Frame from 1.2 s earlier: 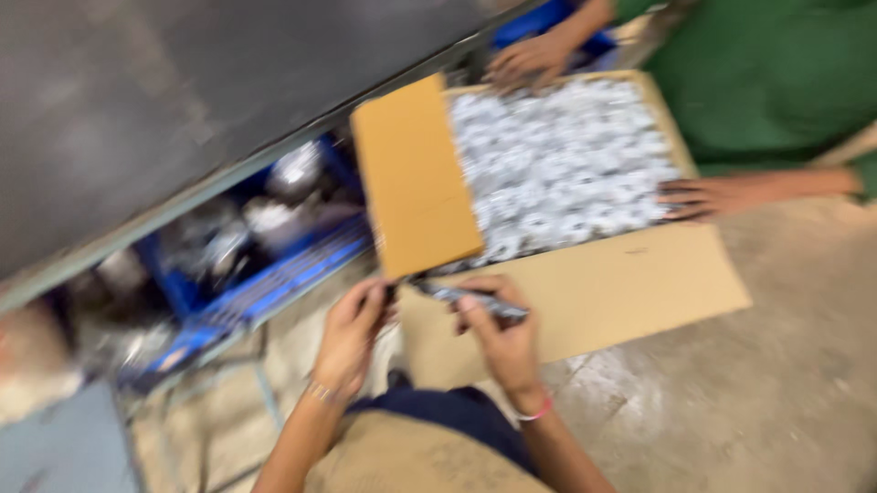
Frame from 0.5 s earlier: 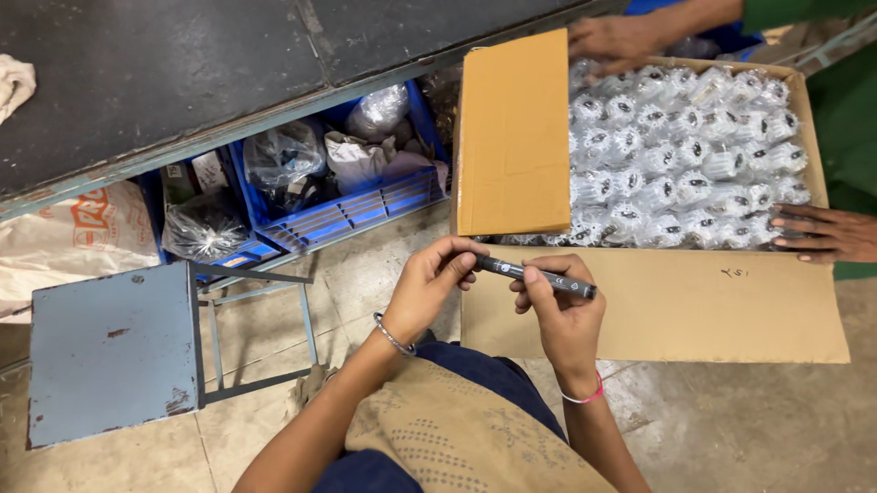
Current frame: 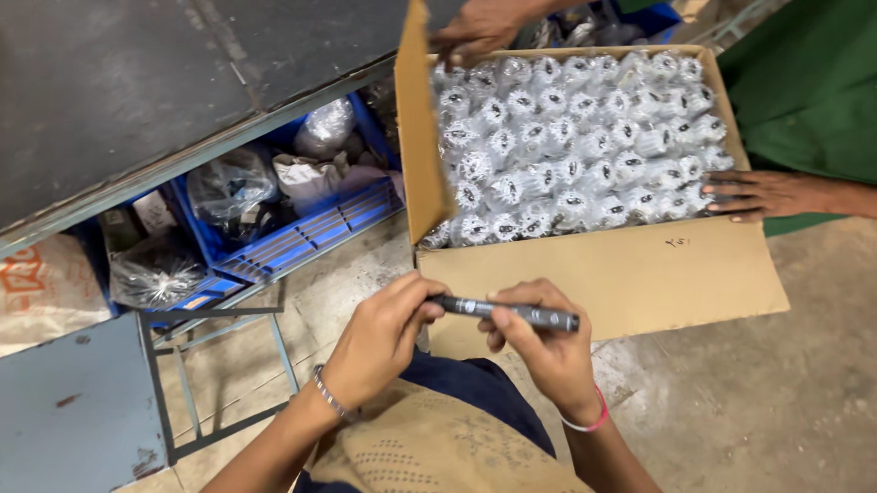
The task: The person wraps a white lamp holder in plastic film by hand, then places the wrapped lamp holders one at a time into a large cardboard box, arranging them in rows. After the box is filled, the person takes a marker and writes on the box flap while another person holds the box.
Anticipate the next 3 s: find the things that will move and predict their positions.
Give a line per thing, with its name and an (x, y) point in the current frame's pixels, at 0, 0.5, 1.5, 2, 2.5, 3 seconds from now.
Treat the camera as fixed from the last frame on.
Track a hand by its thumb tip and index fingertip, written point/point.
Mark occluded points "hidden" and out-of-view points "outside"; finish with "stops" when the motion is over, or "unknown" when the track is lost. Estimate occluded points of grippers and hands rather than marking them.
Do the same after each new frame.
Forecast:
black marker pen: (502, 312) (503, 331) (271, 341) outside outside outside
left hand: (429, 306)/(442, 296) (425, 325)/(441, 311) (250, 400)/(250, 393) outside outside outside
right hand: (501, 313)/(498, 303) (492, 331)/(490, 318) (347, 293)/(330, 268) outside outside outside

